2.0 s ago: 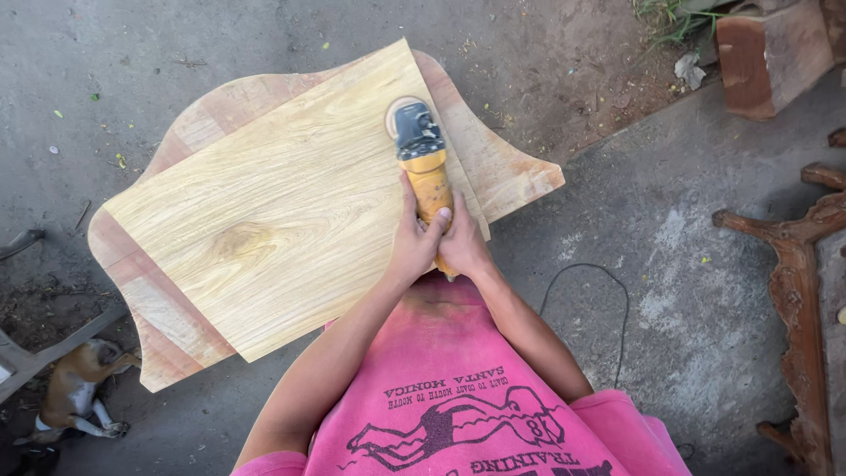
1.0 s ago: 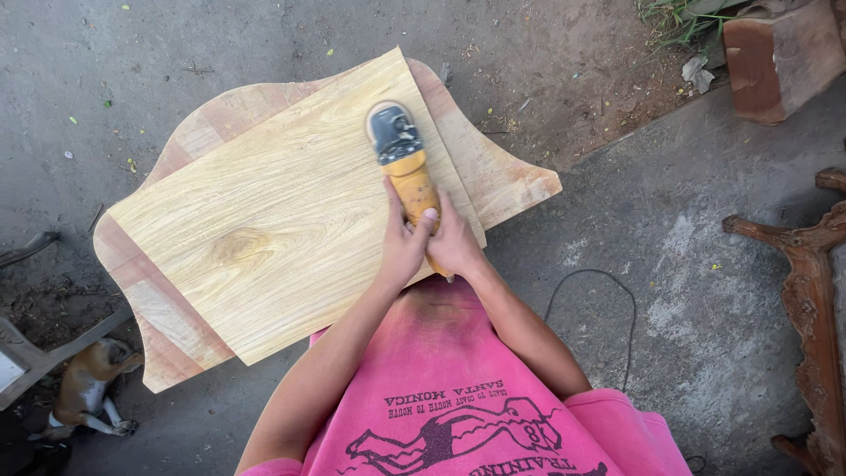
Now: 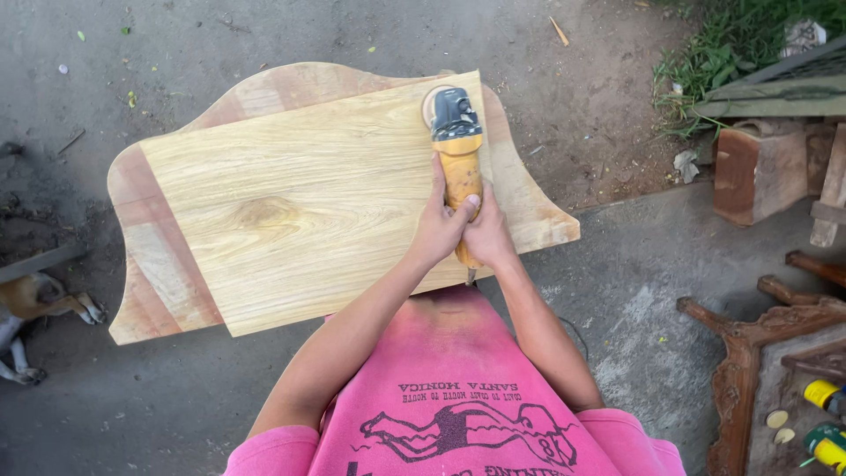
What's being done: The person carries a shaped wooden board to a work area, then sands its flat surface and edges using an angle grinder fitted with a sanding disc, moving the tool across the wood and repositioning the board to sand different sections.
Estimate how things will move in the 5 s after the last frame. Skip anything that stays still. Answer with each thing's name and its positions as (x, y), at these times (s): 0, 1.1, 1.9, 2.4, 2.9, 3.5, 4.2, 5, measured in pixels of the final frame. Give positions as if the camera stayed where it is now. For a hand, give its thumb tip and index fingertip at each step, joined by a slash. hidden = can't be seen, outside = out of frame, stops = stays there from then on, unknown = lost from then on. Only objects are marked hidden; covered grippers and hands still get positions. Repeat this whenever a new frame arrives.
yellow angle grinder with sanding disc: (459, 156) (458, 157) (460, 147) (489, 138) (383, 168) (354, 195) (346, 163) (255, 188)
left hand: (474, 198)/(430, 155) (469, 197)/(427, 152) (472, 187)/(429, 144) (498, 181)/(458, 132) (405, 207)/(359, 170) (373, 227)/(328, 197) (368, 198)/(321, 166) (284, 219)/(242, 194)
right hand: (450, 209)/(474, 174) (442, 206)/(467, 171) (445, 198)/(468, 164) (473, 188)/(492, 159) (387, 220)/(403, 183) (370, 244)/(378, 207) (364, 216)/(372, 174) (270, 239)/(280, 192)

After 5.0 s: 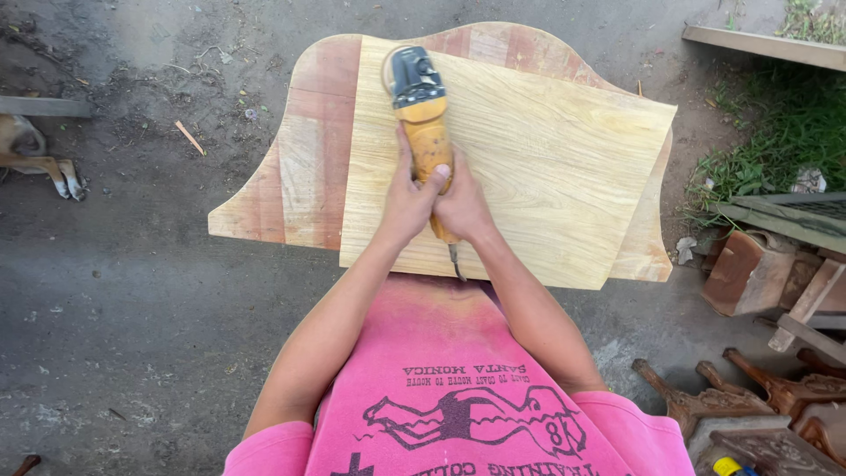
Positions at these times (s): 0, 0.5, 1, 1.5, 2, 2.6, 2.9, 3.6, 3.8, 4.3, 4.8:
yellow angle grinder with sanding disc: (424, 128) (479, 203) (475, 242) (391, 279) (371, 295) (554, 314) (601, 329) (674, 343) (701, 362) (749, 377) (651, 373)
pale rectangular wooden board: (497, 165) (497, 165) (497, 165) (497, 165) (497, 165) (497, 165) (497, 165) (492, 171) (501, 187) (560, 238) (560, 205)
left hand: (443, 169)/(397, 127) (492, 247)/(454, 198) (487, 279)/(447, 235) (415, 311)/(371, 274) (400, 328)/(355, 295) (555, 354)/(536, 300) (570, 359)/(570, 310) (444, 232)/(490, 207) (458, 233)/(505, 211) (505, 257)/(516, 218) (376, 204)/(357, 176)
right hand: (420, 184)/(443, 141) (467, 254)/(492, 220) (468, 286)/(491, 250) (393, 324)/(414, 277) (385, 340)/(403, 292) (528, 346)/(558, 325) (570, 352)/(585, 333) (638, 360)/(630, 337) (664, 376)/(661, 349) (682, 397)/(692, 372) (589, 405)/(614, 373)

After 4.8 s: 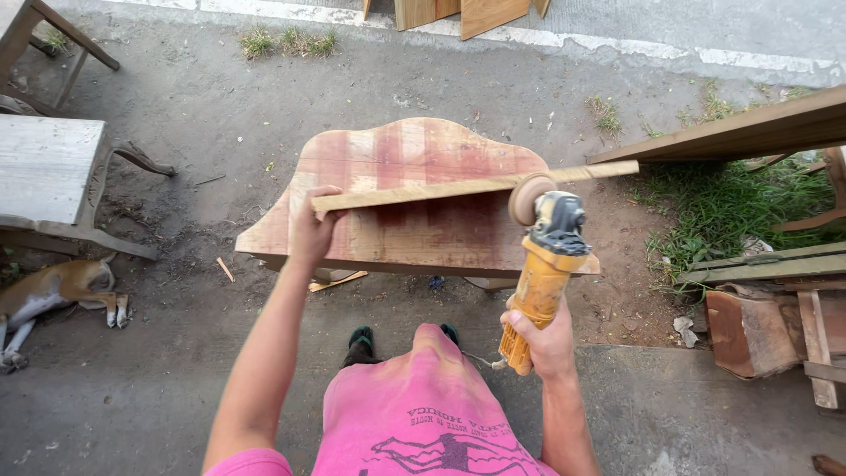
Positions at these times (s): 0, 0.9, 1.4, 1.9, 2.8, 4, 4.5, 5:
yellow angle grinder with sanding disc: (546, 271) (500, 307) (399, 297) (380, 306) (384, 302) (407, 284) (424, 301) (443, 289)
left hand: (346, 205)/(334, 183) (346, 203)/(340, 187) (354, 232)/(347, 211) (354, 235)/(346, 214) (341, 240)/(340, 218) (341, 231)/(329, 217) (333, 234)/(324, 220) (330, 229)/(322, 216)
right hand: (513, 313)/(527, 287) (447, 352)/(476, 326) (376, 354)/(401, 315) (360, 364)/(390, 322) (357, 352)/(392, 314) (388, 340)/(416, 299) (399, 348)/(434, 309) (414, 335)/(449, 302)

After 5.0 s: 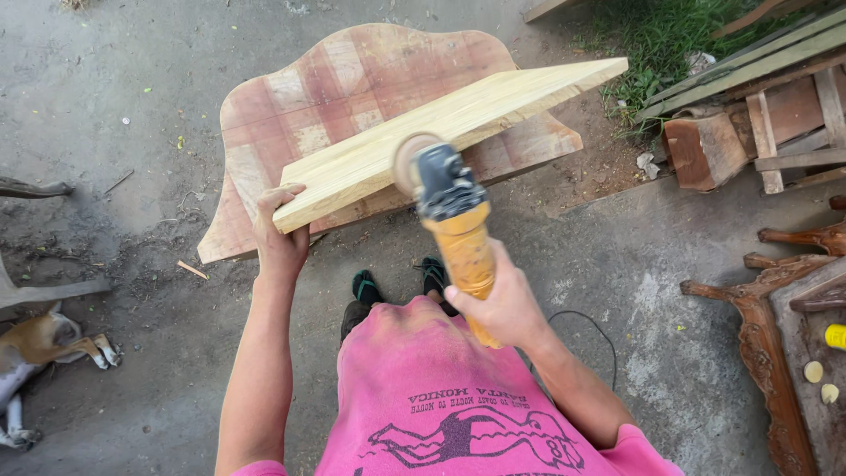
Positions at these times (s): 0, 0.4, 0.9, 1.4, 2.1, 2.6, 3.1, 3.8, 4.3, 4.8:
yellow angle grinder with sanding disc: (459, 231) (458, 240) (560, 207) (534, 211) (510, 221) (488, 220) (580, 181) (610, 168) (606, 162) (585, 169)
pale rectangular wooden board: (443, 128) (446, 129) (420, 95) (425, 111) (435, 138) (430, 138) (421, 143) (415, 134) (405, 139) (401, 136)
left hand: (301, 206)/(288, 196) (302, 203)/(285, 196) (292, 150)/(244, 124) (318, 143)/(317, 137) (332, 190)/(329, 187) (329, 195)/(320, 190) (323, 197)/(313, 196) (314, 193)/(299, 191) (306, 202)/(293, 192) (306, 198)/(285, 193)
right hand: (448, 290)/(468, 242) (452, 295)/(472, 243) (529, 266)/(540, 239) (515, 267)/(530, 232) (500, 273)/(519, 229) (489, 273)/(507, 226) (558, 233)/(578, 200) (583, 218)/(600, 189) (584, 214)/(602, 180) (573, 223)/(591, 188)

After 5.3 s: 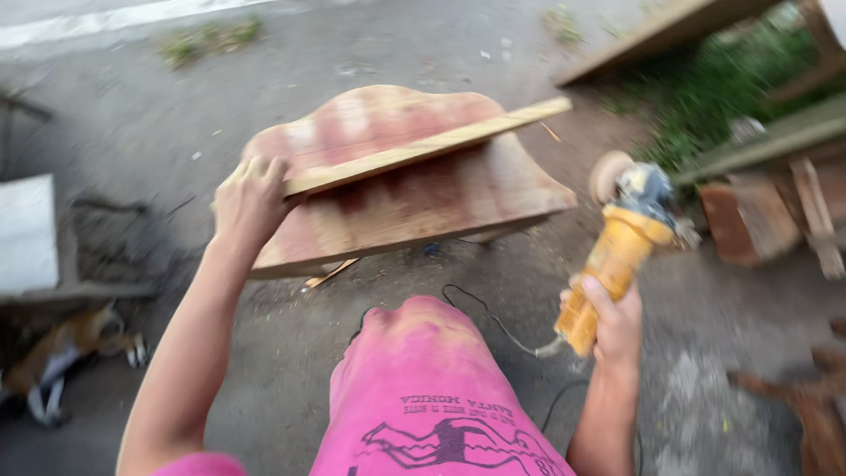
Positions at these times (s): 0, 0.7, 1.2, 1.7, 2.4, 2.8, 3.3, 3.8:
yellow angle grinder with sanding disc: (624, 241) (490, 239) (464, 267) (478, 276) (466, 267) (381, 288) (434, 277) (369, 293)
pale rectangular wooden board: (403, 159) (413, 154) (407, 194) (420, 184) (419, 174) (419, 179) (420, 182) (427, 189)
left hand: (297, 198)/(281, 172) (319, 208)/(287, 201) (326, 246)/(302, 235) (313, 233)/(300, 221) (311, 221)/(294, 212) (309, 229)/(295, 220) (303, 230)/(289, 223) (307, 238)/(290, 229)
right hand: (589, 282)/(600, 262) (464, 302)/(479, 273) (436, 328)/(459, 294) (447, 333)/(469, 300) (438, 326)/(458, 292) (374, 348)/(399, 295) (414, 331)/(439, 296) (364, 351)/(389, 296)

